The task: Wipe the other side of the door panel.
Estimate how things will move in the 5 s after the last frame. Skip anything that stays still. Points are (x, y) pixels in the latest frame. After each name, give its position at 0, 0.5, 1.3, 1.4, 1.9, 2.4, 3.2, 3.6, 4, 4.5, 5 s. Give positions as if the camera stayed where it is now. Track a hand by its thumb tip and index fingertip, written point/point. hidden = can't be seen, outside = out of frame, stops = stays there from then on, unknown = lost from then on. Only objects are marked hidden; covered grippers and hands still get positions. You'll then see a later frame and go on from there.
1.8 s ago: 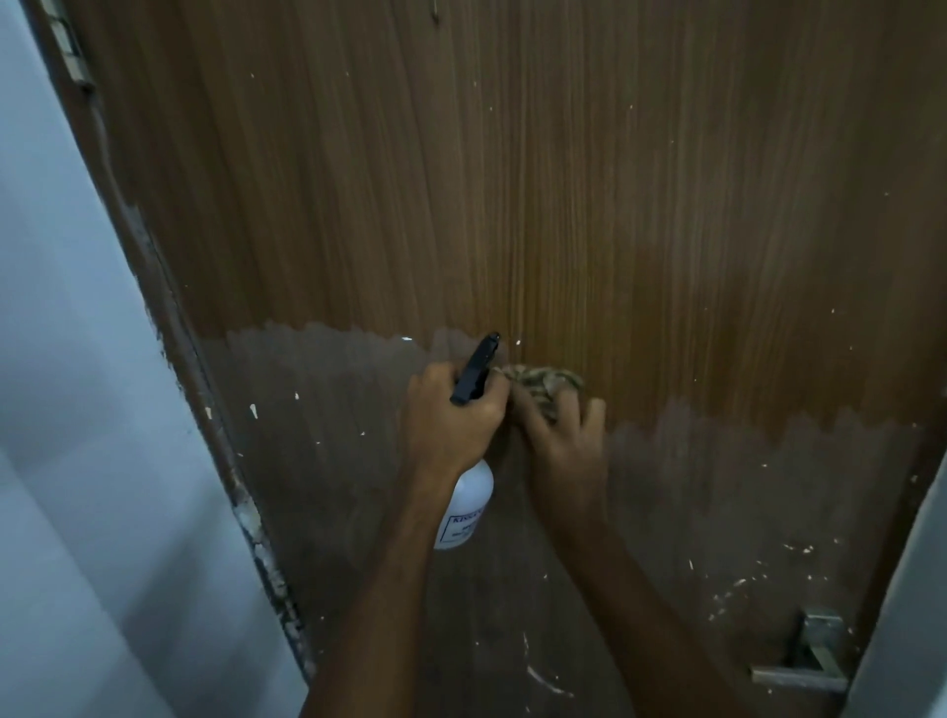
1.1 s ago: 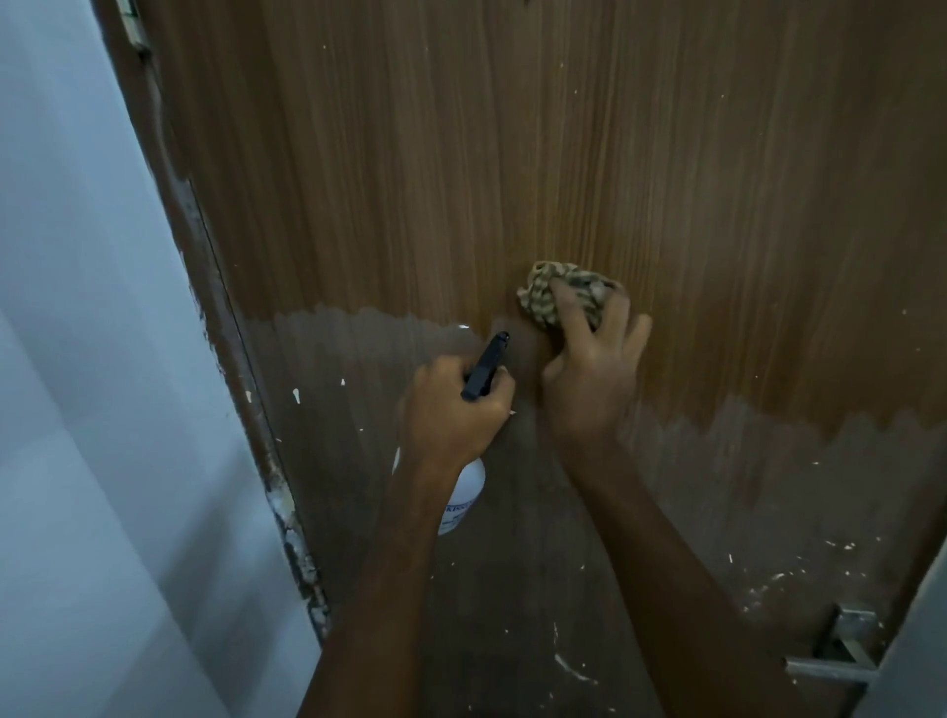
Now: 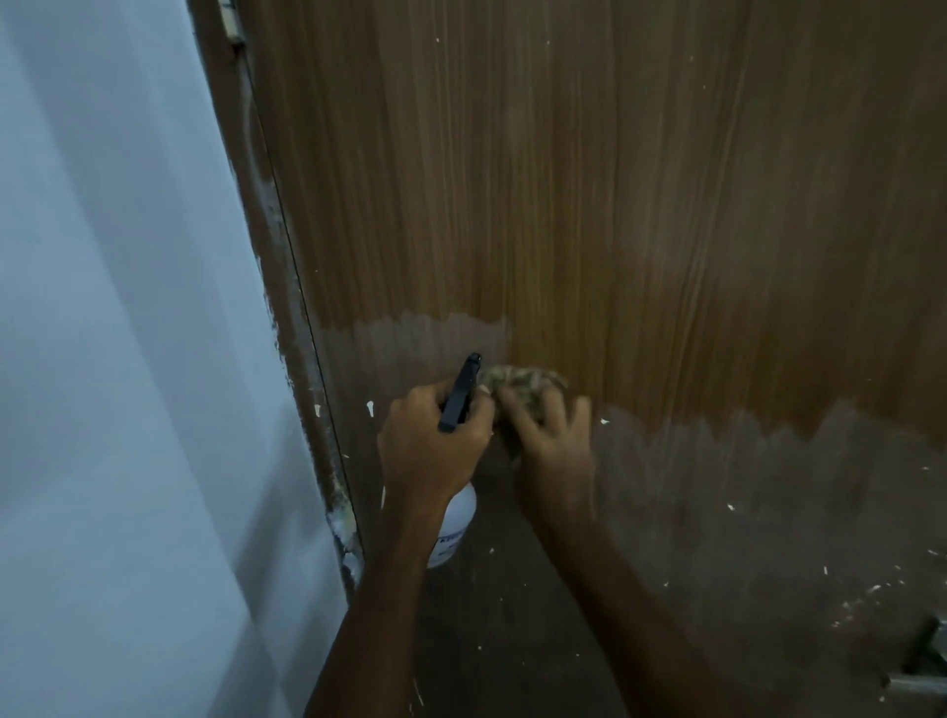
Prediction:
white spray bottle with black nozzle: (457, 512) (416, 529) (382, 534) (374, 530) (335, 519) (324, 521) (332, 533) (357, 585) (345, 588) (341, 579) (349, 584)
checkered cleaning cloth: (521, 389) (470, 394) (416, 315) (397, 373) (362, 389) (312, 337) (326, 395) (352, 344) (359, 460) (361, 488) (392, 484)
left hand: (483, 390)/(463, 436) (440, 407)/(427, 445) (391, 411)/(383, 448) (382, 405)/(374, 442) (336, 386)/(342, 426) (312, 378)/(324, 420) (306, 404)/(322, 437) (356, 469)/(353, 500) (332, 471)/(340, 505) (323, 466)/(333, 491) (342, 474)/(350, 502)
right hand: (515, 424)/(508, 385) (465, 423)/(454, 387) (435, 353)/(431, 307) (409, 407)/(406, 364) (367, 435)/(355, 392) (317, 371)/(322, 334) (325, 438)/(323, 403) (383, 367)/(373, 323) (350, 500)/(351, 460) (339, 522)/(341, 487) (371, 522)/(378, 477)

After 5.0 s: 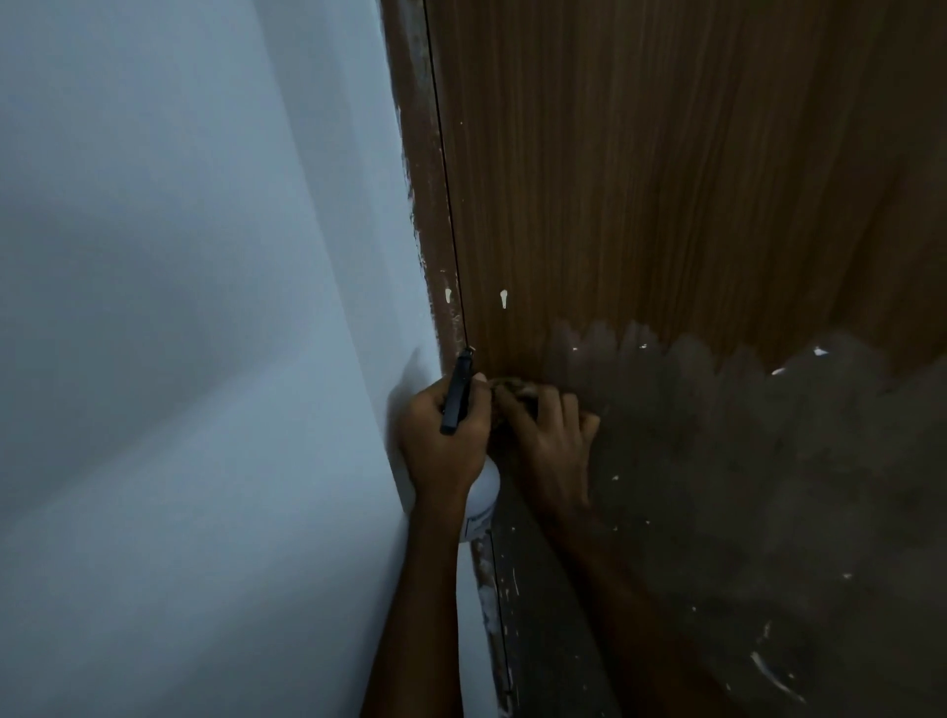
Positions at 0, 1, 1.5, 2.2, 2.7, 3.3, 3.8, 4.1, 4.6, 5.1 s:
white spray bottle with black nozzle: (481, 489) (545, 488) (585, 496) (654, 509) (718, 530) (800, 557) (875, 543) (912, 539) outside outside
checkered cleaning cloth: (521, 395) (611, 300) (661, 313) (733, 396) (816, 357) (867, 419) (923, 465) outside outside outside
left hand: (478, 376)/(483, 407) (548, 377)/(548, 407) (593, 381)/(593, 414) (663, 390)/(669, 423) (743, 397)/(723, 439) (823, 415)/(818, 458) (915, 393)/(900, 440) outside/(923, 435) outside outside
right hand: (496, 431)/(508, 386) (643, 328)/(636, 285) (700, 341)/(692, 296) (751, 418)/(743, 378) (847, 380)/(845, 332) (872, 454)/(876, 409) (940, 499)/outside outside outside outside

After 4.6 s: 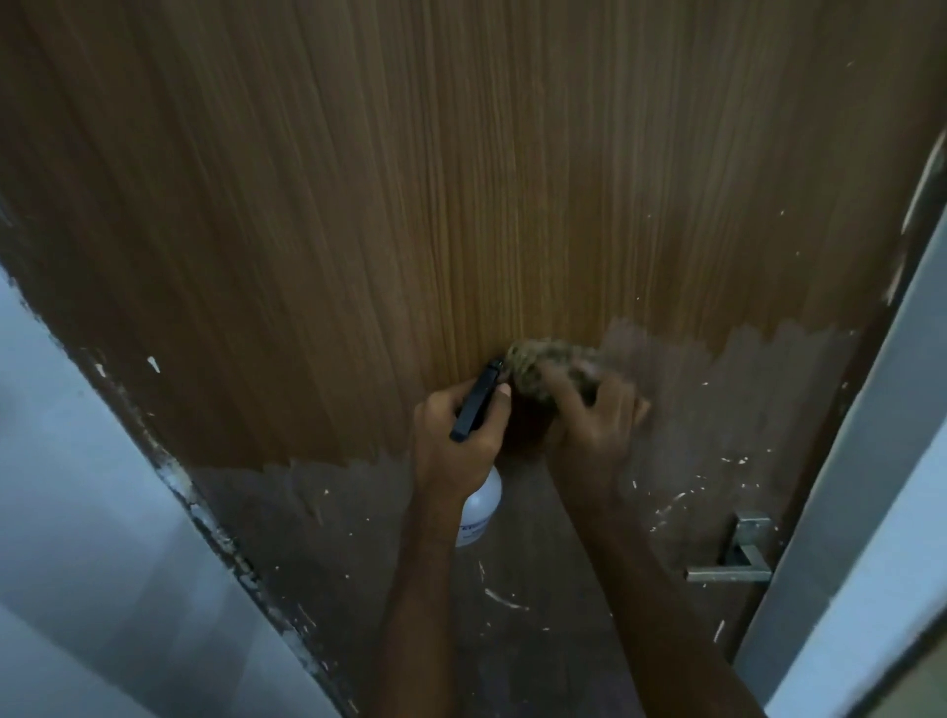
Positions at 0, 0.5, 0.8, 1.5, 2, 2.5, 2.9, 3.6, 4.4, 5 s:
white spray bottle with black nozzle: (479, 500) (529, 484) (547, 482) (637, 490) (690, 482) (734, 476) (726, 517) (696, 560) (664, 560) (630, 569)
checkered cleaning cloth: (550, 370) (603, 411) (637, 351) (737, 321) (793, 303) (824, 364) (806, 389) (773, 482) (719, 492) (666, 418)
left hand: (500, 386)/(493, 421) (550, 370)/(546, 407) (573, 365)/(565, 404) (679, 364)/(651, 405) (746, 357)/(708, 397) (792, 351)/(759, 393) (779, 405)/(753, 441) (756, 477)/(734, 499) (690, 460)/(677, 491) (645, 466)/(629, 502)
right hand: (571, 389)/(560, 359) (627, 421)/(610, 395) (660, 381)/(655, 341) (755, 357)/(759, 305) (803, 356)/(821, 294) (822, 399)/(839, 363) (809, 415)/(811, 389) (754, 508)/(775, 480) (701, 511)/(710, 490) (665, 443)/(679, 417)

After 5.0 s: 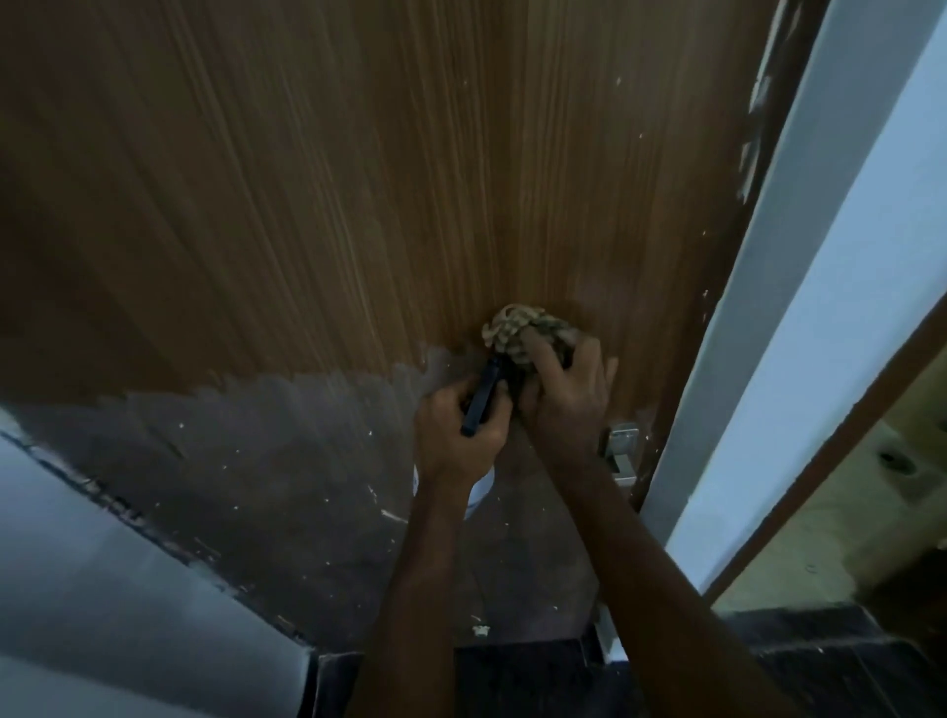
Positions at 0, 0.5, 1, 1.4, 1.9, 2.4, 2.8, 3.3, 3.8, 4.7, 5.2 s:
white spray bottle with black nozzle: (478, 486) (422, 492) (386, 521) (357, 529) (306, 524) (242, 534) (202, 549) (161, 569) (142, 569) (72, 570) (74, 572)
checkered cleaning cloth: (525, 335) (476, 367) (446, 420) (411, 412) (380, 439) (335, 427) (309, 446) (237, 395) (211, 423) (151, 446) (84, 427)
left hand: (499, 385)/(484, 421) (437, 382)/(422, 424) (400, 414)/(387, 457) (377, 417)/(364, 456) (332, 416)/(314, 452) (270, 427)/(251, 466) (236, 442)/(216, 476) (205, 467)/(169, 502) (181, 472)/(145, 510) (93, 462)/(91, 489) (79, 471)/(83, 475)
right hand: (525, 360)/(538, 333) (497, 387)/(489, 359) (461, 440)/(447, 418) (417, 436)/(405, 400) (388, 460)/(371, 431) (353, 435)/(329, 407) (317, 462)/(295, 429) (266, 416)/(242, 371) (248, 442)/(209, 400) (151, 465)/(133, 435) (113, 447)/(78, 405)

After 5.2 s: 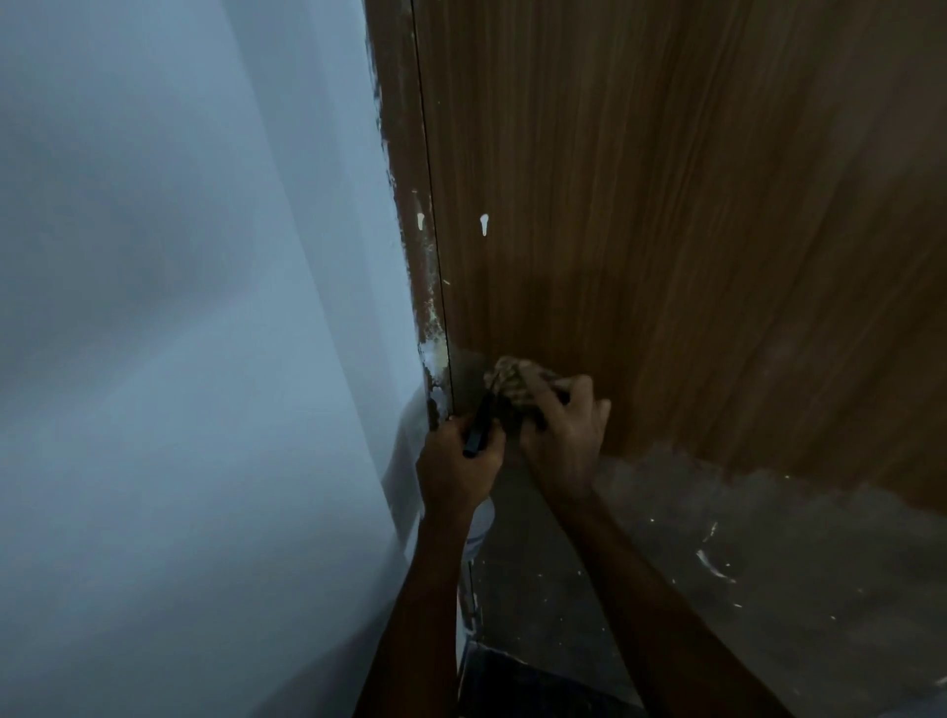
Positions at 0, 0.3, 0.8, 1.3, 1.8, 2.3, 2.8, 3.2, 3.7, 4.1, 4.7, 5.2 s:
white spray bottle with black nozzle: (481, 518) (472, 523) (460, 498) (460, 520) (473, 574) (471, 555) (471, 554) (484, 551) (506, 563) (537, 548) (572, 547) (616, 556)
checkered cleaning cloth: (521, 385) (499, 400) (471, 394) (458, 376) (486, 392) (473, 446) (482, 430) (508, 448) (559, 434) (595, 447) (615, 507) (648, 517)
left hand: (496, 423)/(489, 427) (483, 427)/(478, 450) (455, 398)/(459, 421) (450, 423)/(454, 452) (480, 477)/(475, 494) (464, 463)/(468, 483) (465, 463)/(466, 484) (486, 462)/(485, 482) (519, 476)/(515, 489) (552, 460)/(550, 479) (597, 464)/(588, 487) (630, 471)/(626, 496)
right hand: (528, 409)/(536, 365) (501, 420)/(503, 384) (468, 412)/(467, 380) (457, 386)/(468, 354) (509, 414)/(503, 378) (473, 470)/(469, 441) (486, 445)/(490, 419) (524, 475)/(517, 443) (571, 452)/(571, 429) (601, 465)/(602, 443) (628, 526)/(618, 506) (673, 540)/(658, 509)

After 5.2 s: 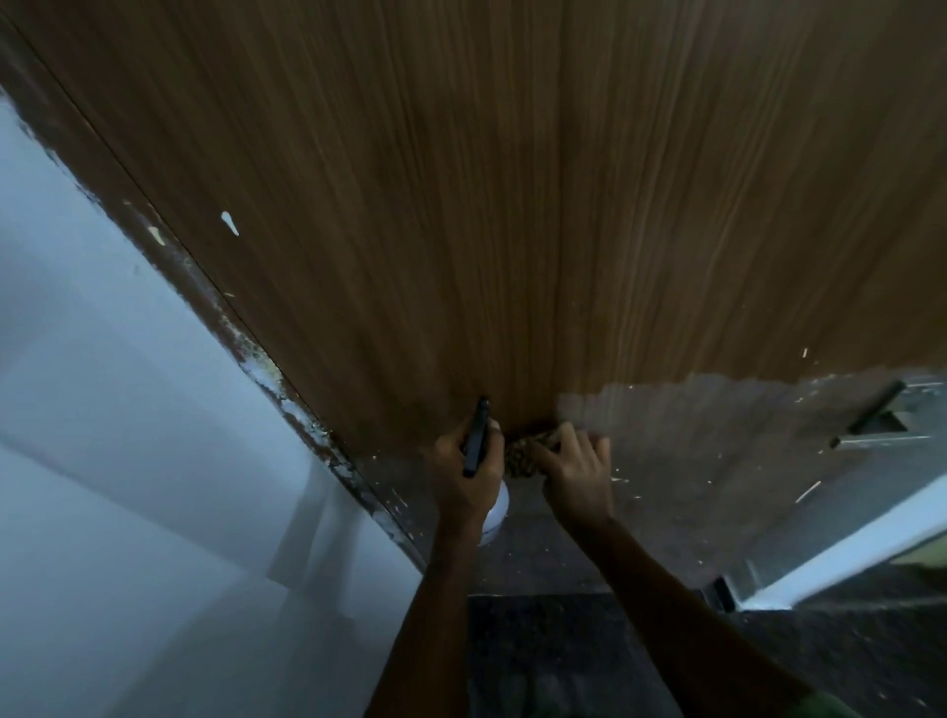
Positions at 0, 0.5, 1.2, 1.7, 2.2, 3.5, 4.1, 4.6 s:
white spray bottle with black nozzle: (494, 506) (536, 502) (580, 501) (628, 503) (683, 488) (770, 485) (716, 464) (818, 464)
checkered cleaning cloth: (530, 453) (577, 428) (605, 442) (651, 439) (702, 399) (825, 374) (896, 351) (876, 377)
left hand: (490, 423)/(494, 446) (533, 413)/(532, 445) (582, 418)/(588, 437) (635, 416)/(636, 443) (690, 401)/(689, 426) (797, 398)/(790, 423) (824, 416)/(812, 436) (860, 379)/(849, 403)
right hand: (557, 465)/(535, 444) (601, 442)/(583, 420) (616, 454)/(607, 431) (664, 450)/(659, 427) (711, 413)/(705, 394) (832, 395)/(848, 361) (882, 374)/(931, 339) (863, 394)/(868, 371)

